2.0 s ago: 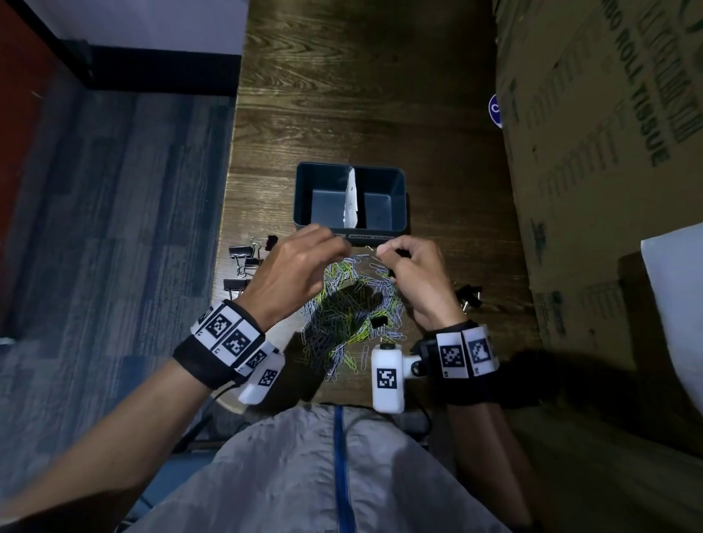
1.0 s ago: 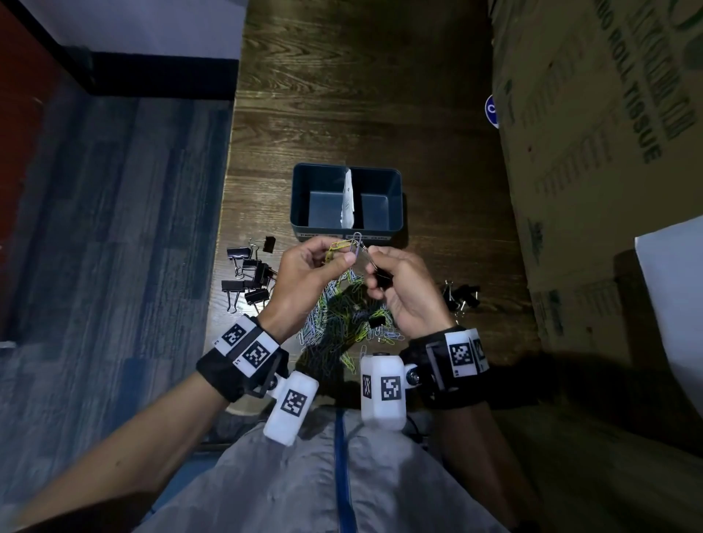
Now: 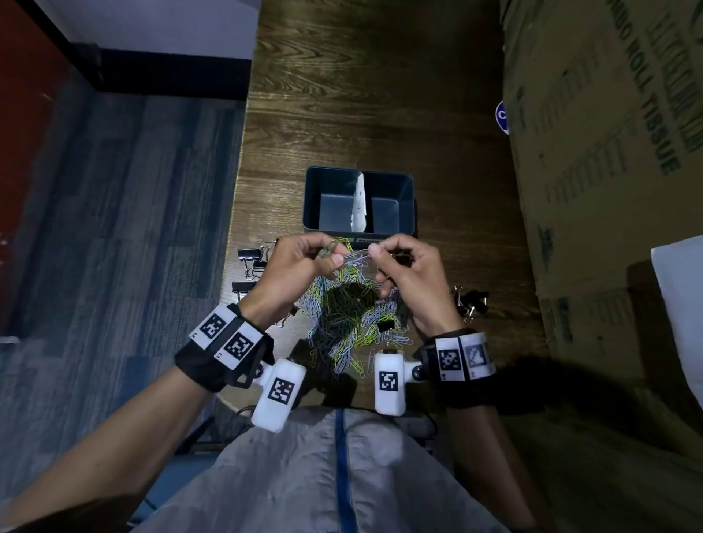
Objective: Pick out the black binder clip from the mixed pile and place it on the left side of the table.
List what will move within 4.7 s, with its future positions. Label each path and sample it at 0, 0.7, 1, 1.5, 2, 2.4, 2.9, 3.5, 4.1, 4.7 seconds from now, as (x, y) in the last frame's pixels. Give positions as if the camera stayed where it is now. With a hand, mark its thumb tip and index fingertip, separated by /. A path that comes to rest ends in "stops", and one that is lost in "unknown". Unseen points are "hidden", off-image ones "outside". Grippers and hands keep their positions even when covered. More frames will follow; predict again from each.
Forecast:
black binder clip: (403, 258) (384, 266) (375, 288) (451, 294) hidden hidden hidden hidden hidden hidden
small black binder clip: (386, 325) (386, 325) (386, 325) (386, 325) (386, 325) (383, 324) (434, 295) (481, 308) hidden hidden
tangled bunch of colorful paperclips: (348, 253) (359, 269) hidden hidden hidden hidden hidden hidden hidden hidden
pile of colorful paperclips: (348, 313) (348, 313) (348, 313) (348, 313) (364, 299) (365, 300) (359, 290) stops
left hand: (341, 260)/(346, 256) (361, 275)/(371, 258) (358, 287)/(365, 286) (339, 302)/(341, 259) (360, 331)/(377, 303) (348, 333)/(357, 307) (379, 326)/(390, 301) (389, 344)/(396, 316) (382, 342)/(387, 311) (399, 308)/(406, 274)
right hand: (373, 248)/(375, 257) (364, 267)/(362, 270) (360, 287)/(356, 293) (434, 295)/(437, 292) (424, 310)/(432, 297) (369, 330)/(381, 316) (411, 301)/(422, 293) (471, 322)/(470, 313) (449, 312)/(457, 315) (429, 310)/(425, 312)

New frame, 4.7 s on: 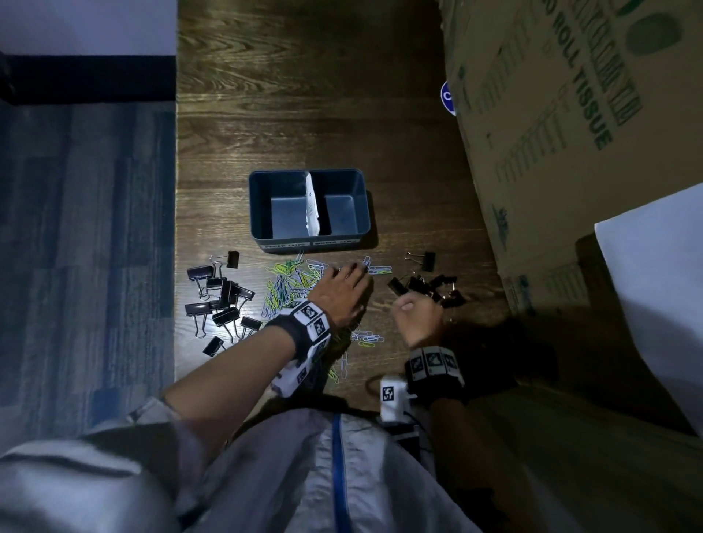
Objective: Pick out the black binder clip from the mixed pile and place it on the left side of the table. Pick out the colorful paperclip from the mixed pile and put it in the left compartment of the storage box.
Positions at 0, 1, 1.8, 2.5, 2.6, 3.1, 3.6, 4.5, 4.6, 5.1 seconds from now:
pile of colorful paperclips: (313, 299) (325, 315) (321, 327) (322, 315) (323, 317) (321, 323) (323, 322) stops
left hand: (366, 307)/(369, 272) (321, 296)/(302, 264) (331, 333)/(315, 295) (325, 334)/(296, 301) (334, 344)/(309, 304) (297, 389)/(279, 376) (308, 364)/(302, 361) (310, 334)/(318, 283) (309, 328)/(316, 290) (299, 305)/(308, 295)
right hand: (396, 305)/(392, 308) (340, 300)/(347, 280) (314, 278)/(313, 259) (332, 306)/(336, 285) (332, 311)/(336, 290) (350, 377)/(362, 354) (344, 358)/(356, 351) (335, 322)/(332, 282) (338, 320)/(333, 288) (351, 302)/(346, 293)

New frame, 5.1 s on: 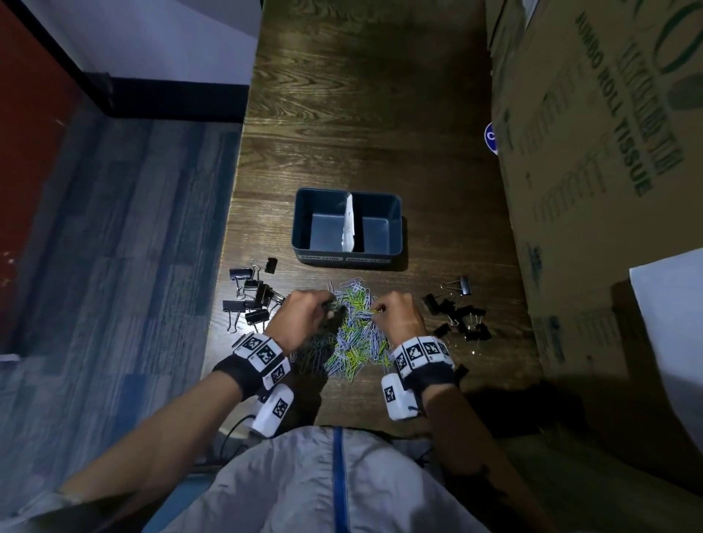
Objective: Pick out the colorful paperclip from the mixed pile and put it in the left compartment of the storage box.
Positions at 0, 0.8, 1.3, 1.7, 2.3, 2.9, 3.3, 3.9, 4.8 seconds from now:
pile of colorful paperclips: (353, 333) (353, 333) (353, 333) (355, 329) (353, 333) (340, 333) (340, 333) (340, 333) (338, 343)
small bunch of paperclips: hidden hidden hidden hidden hidden (374, 303) (357, 263) (336, 228) hidden
left hand: (325, 314)/(335, 306) (304, 252)/(311, 244) (335, 317)/(326, 289) (350, 340)/(351, 293) (337, 328)/(346, 322) (329, 267)/(332, 259) (332, 215)/(330, 202) (285, 307)/(290, 293) (310, 359)/(330, 318)
right hand: (375, 319)/(371, 310) (347, 226)/(346, 220) (368, 268)/(364, 260) (359, 343)/(366, 294) (364, 326)/(362, 314) (370, 309)/(368, 298) (358, 265)/(357, 257) (336, 230)/(333, 227) (344, 321)/(334, 301)

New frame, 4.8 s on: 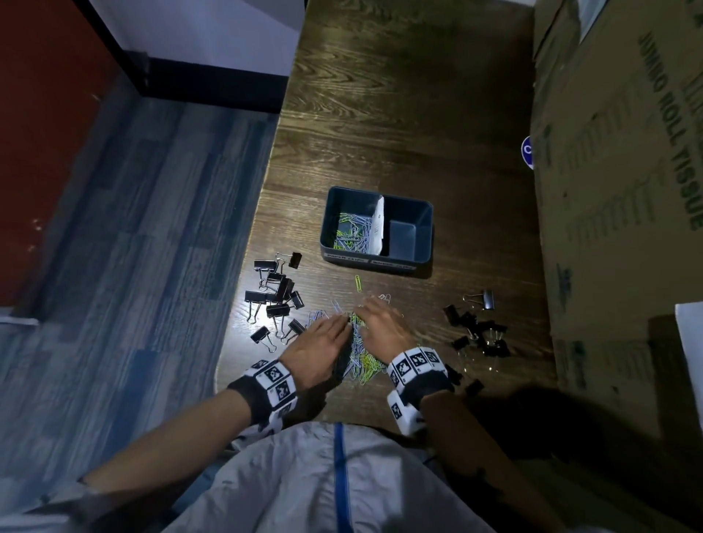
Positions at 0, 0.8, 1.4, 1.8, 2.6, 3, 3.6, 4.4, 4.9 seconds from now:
pile of colorful paperclips: (358, 346) (356, 341) (368, 337) stops
left hand: (327, 358)/(350, 320) (323, 377)/(343, 342) (335, 341)/(353, 314) (341, 322)/(352, 323) (353, 227)/(358, 212) (355, 315)/(350, 286) (322, 369)/(346, 320) (337, 333)/(351, 316) (351, 296)/(356, 296)
right hand: (364, 324)/(355, 303) (355, 325)/(348, 300) (374, 348)/(381, 310) (393, 330)/(387, 322) (387, 259)/(384, 253) (384, 250)/(383, 246) (396, 376)/(397, 332) (374, 341)/(380, 321) (400, 326)/(393, 325)

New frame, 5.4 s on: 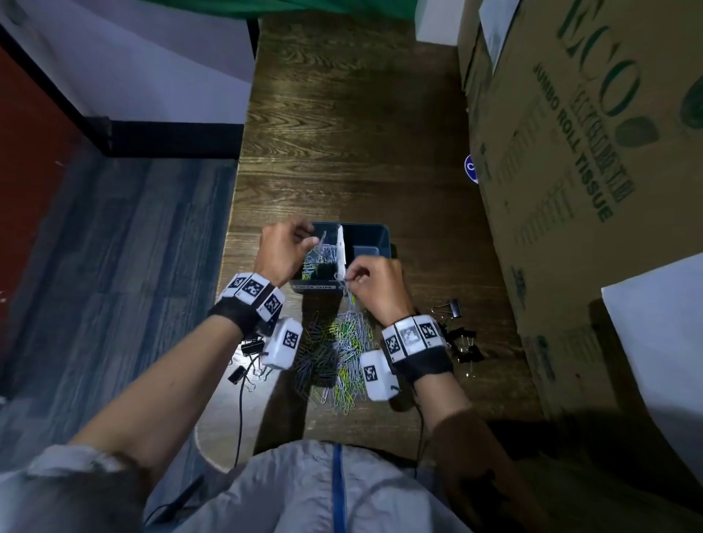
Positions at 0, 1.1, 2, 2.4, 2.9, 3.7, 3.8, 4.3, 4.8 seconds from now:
small bunch of paperclips: hidden hidden hidden hidden hidden (359, 346) (365, 344) (364, 319) (328, 232)
left hand: (319, 240)/(314, 233) (312, 350)/(326, 346) (308, 280)/(312, 275) (307, 375)/(305, 363) (315, 368)/(321, 364) (314, 357)/(322, 352) (313, 353)/(321, 349) (324, 257)/(322, 253) (288, 322)/(300, 313)
right hand: (352, 282)/(346, 281) (362, 356)/(355, 346) (348, 273)/(342, 273) (362, 316)/(360, 305) (352, 382)/(359, 345) (359, 356)/(353, 341) (361, 353)/(355, 339) (360, 324)/(353, 317) (324, 237)/(322, 221)

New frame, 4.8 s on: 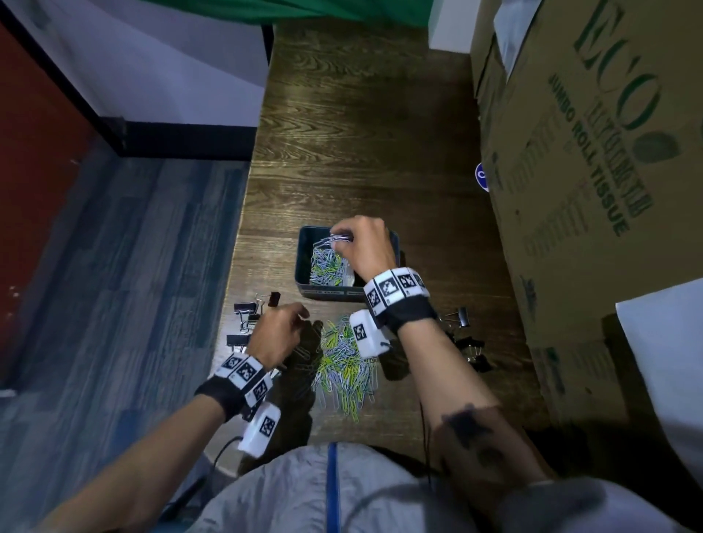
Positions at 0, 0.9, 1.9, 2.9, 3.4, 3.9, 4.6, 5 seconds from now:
pile of colorful paperclips: (343, 368) (348, 360) (346, 366) (346, 366) (345, 358) (350, 355) (347, 365) (347, 365)
left hand: (296, 326)/(308, 318) (328, 372)/(327, 353) (323, 286)/(329, 285) (299, 396)/(297, 389) (317, 383)/(327, 361) (322, 376)/(336, 351) (337, 262)/(334, 248) (322, 324)/(321, 317)
right hand: (335, 243)/(333, 227) (372, 379)/(367, 344) (375, 345)/(367, 346) (362, 363)/(365, 362) (360, 382)/(363, 367) (364, 384)/(357, 361) (365, 329)/(358, 335) (349, 263)/(351, 251)

